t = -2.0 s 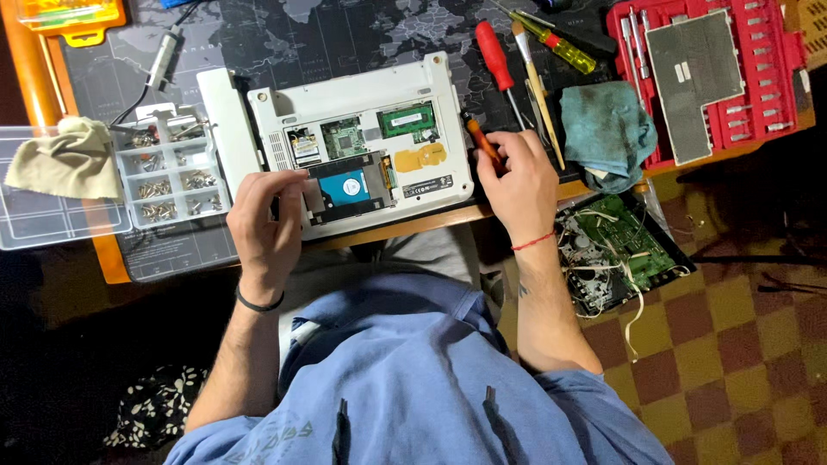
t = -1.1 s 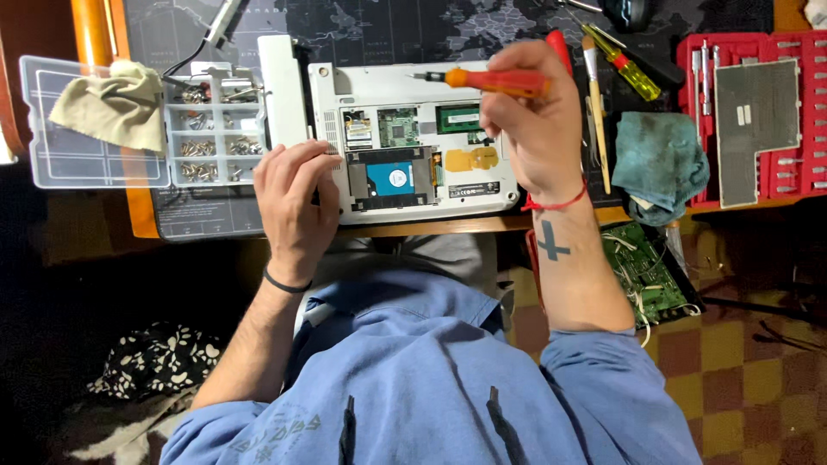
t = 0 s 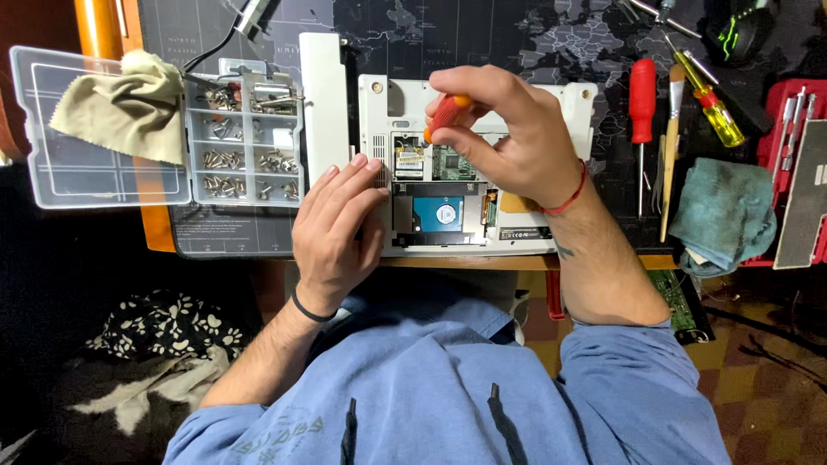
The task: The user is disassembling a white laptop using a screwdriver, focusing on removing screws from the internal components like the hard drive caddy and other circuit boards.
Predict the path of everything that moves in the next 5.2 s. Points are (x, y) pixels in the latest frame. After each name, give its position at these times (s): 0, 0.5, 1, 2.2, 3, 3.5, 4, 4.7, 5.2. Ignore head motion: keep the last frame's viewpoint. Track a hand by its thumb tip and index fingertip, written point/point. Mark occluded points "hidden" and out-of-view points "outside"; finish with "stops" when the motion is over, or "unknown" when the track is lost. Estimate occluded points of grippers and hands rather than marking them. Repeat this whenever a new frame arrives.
orange and red screwdriver: (445, 116) (438, 124) (435, 142) (423, 142) (430, 140) (430, 141) (426, 145) (427, 143) (429, 125)
right hand: (433, 136)/(439, 81) (426, 145)/(427, 102) (422, 147)/(414, 125) (432, 164)/(414, 146) (442, 140)/(422, 127) (449, 136)/(419, 127) (459, 138)/(418, 138) (432, 154)/(416, 136) (436, 157)/(416, 143)

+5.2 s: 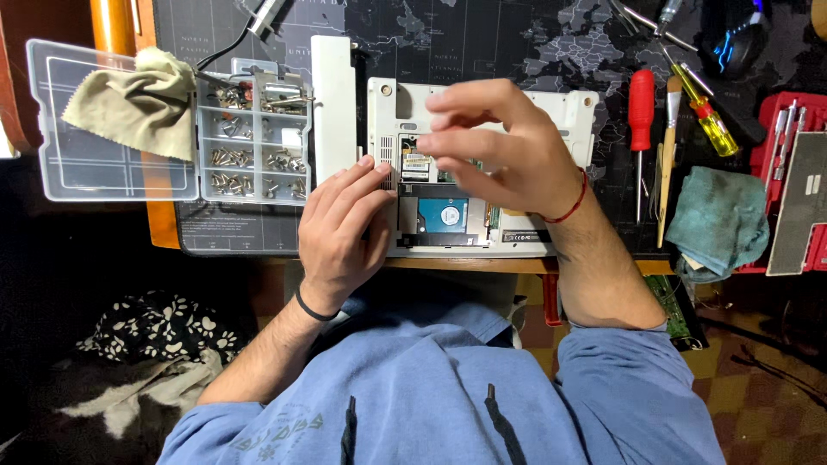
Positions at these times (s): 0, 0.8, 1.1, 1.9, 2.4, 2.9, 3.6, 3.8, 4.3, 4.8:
orange and red screwdriver: (439, 127) (469, 118) (483, 110) (486, 113) (499, 102) (400, 113) (424, 105) (426, 104) (445, 97) (489, 92)
tiny metal screw: hidden (420, 161) (422, 173) (420, 179) (357, 153) hidden hidden hidden hidden hidden
left hand: (378, 208)/(391, 196) (381, 209)/(392, 194) (387, 197)/(394, 183) (428, 175)/(415, 175) (362, 156)/(350, 159) (249, 104)/(244, 125) (224, 100)/(223, 127) (223, 101)/(229, 119) (363, 190)/(369, 177) (379, 180)/(403, 162)
right hand: (445, 158)/(426, 144) (477, 124)/(481, 81) (500, 110)/(505, 63) (504, 114)/(509, 67) (523, 100)/(539, 50) (406, 126)/(415, 82) (439, 111)/(460, 73) (441, 108)/(462, 72) (449, 115)/(477, 60) (496, 102)/(539, 35)

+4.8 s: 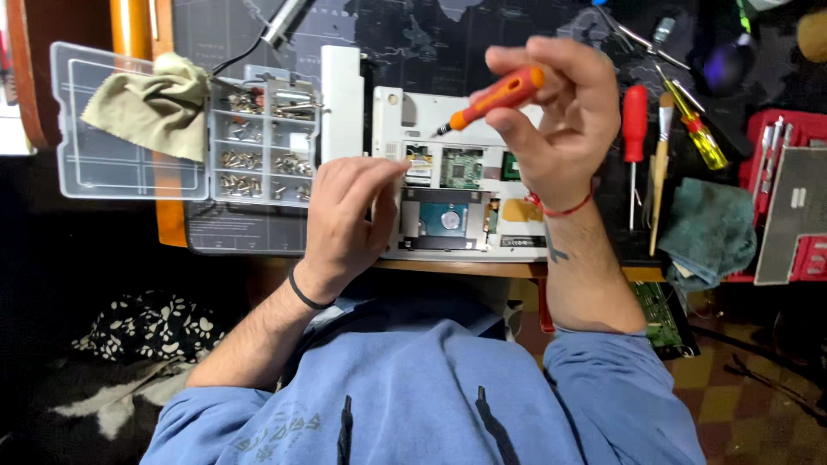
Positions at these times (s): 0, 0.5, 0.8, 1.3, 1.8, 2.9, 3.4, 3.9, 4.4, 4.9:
orange and red screwdriver: (488, 102) (590, 115) (612, 154) (583, 188) (545, 191) (536, 193) stops
left hand: (381, 184)/(405, 166) (414, 210)/(438, 208) (413, 210)/(436, 210) (407, 211)/(423, 202) stops
right hand: (494, 112)/(536, 51) (597, 124)/(630, 71) (618, 167)/(636, 118) (604, 199)/(610, 151) (537, 202)/(564, 158) (520, 199)/(546, 163) (521, 200)/(546, 164) (520, 200)/(548, 171) (522, 198)/(552, 165) (507, 189)/(547, 170)

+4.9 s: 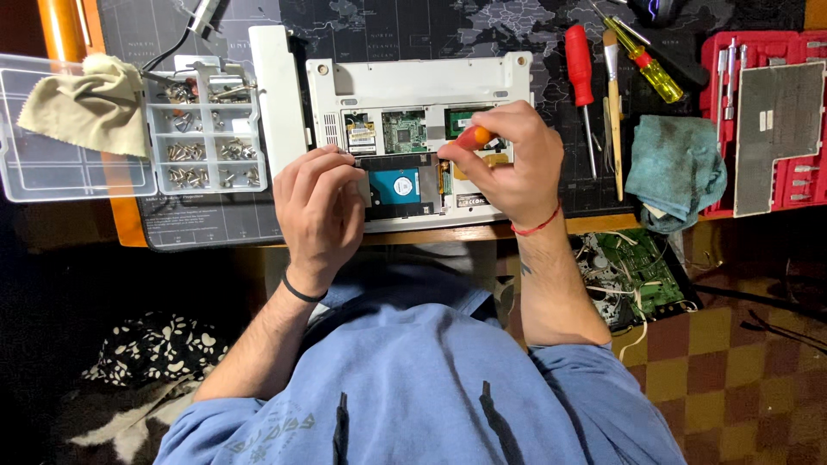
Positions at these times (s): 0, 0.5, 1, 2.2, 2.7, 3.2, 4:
orange and red screwdriver: (469, 139) (454, 149) (466, 135) (461, 139) (465, 141) stops
right hand: (443, 142)/(475, 114) (447, 153)/(439, 131) (461, 139)/(463, 112) (470, 142)/(457, 117) (466, 151)/(459, 113) (467, 160)/(460, 127) (473, 151)/(452, 121)

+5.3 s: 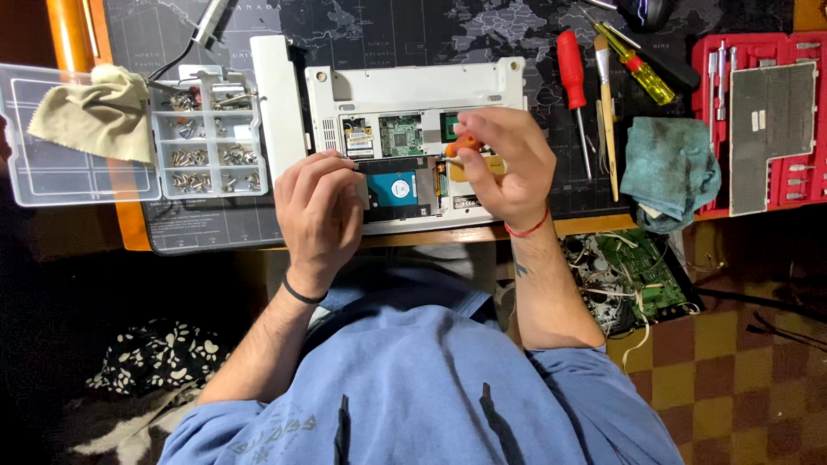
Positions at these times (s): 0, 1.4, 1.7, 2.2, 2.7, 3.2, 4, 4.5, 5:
orange and red screwdriver: (461, 146) (452, 141) (447, 141) (373, 128) (327, 112) (357, 96) (360, 93) (374, 75) (427, 118)
tiny metal screw: hidden (393, 179) (385, 184) (253, 163) hidden hidden hidden hidden hidden
left hand: (351, 185)/(363, 175) (391, 184)/(385, 175) (378, 181)/(377, 180) (249, 164)/(246, 167) (195, 127)/(192, 132) (173, 113)/(183, 128) (208, 145)/(205, 145) (216, 137)/(230, 124) (303, 186)/(321, 180)
right hand: (460, 151)/(464, 121) (466, 130)/(485, 107) (460, 129)/(480, 101) (377, 137)/(395, 96) (332, 119)/(346, 92) (364, 103)/(392, 80) (367, 100)/(395, 78) (382, 81)/(412, 49) (423, 127)/(451, 87)

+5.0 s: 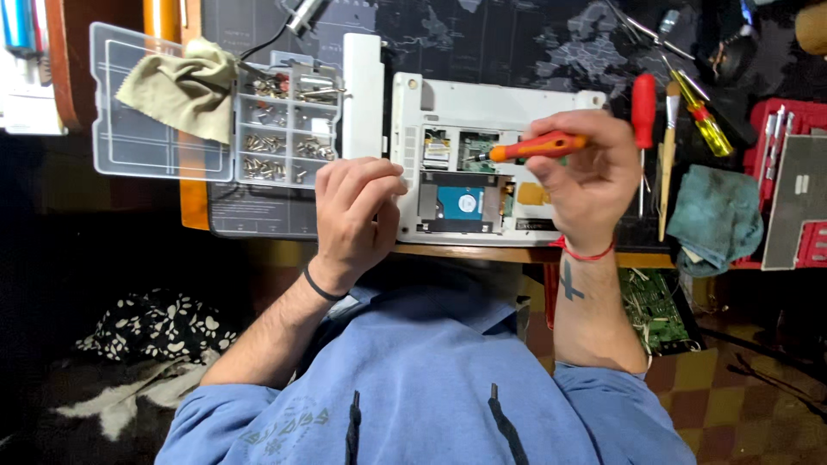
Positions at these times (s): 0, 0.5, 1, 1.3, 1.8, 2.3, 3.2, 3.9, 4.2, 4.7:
orange and red screwdriver: (532, 147) (480, 168) (466, 162) (461, 166) (461, 163) (447, 173) (438, 175) (436, 178) (434, 177) (442, 168)
right hand: (529, 156)/(563, 121) (464, 178)/(481, 140) (455, 174)/(466, 138) (451, 180)/(463, 144) (452, 177)/(463, 140) (446, 184)/(444, 161) (443, 180)/(433, 171) (433, 181)/(426, 170) (434, 181)/(424, 167) (428, 174)/(420, 146)

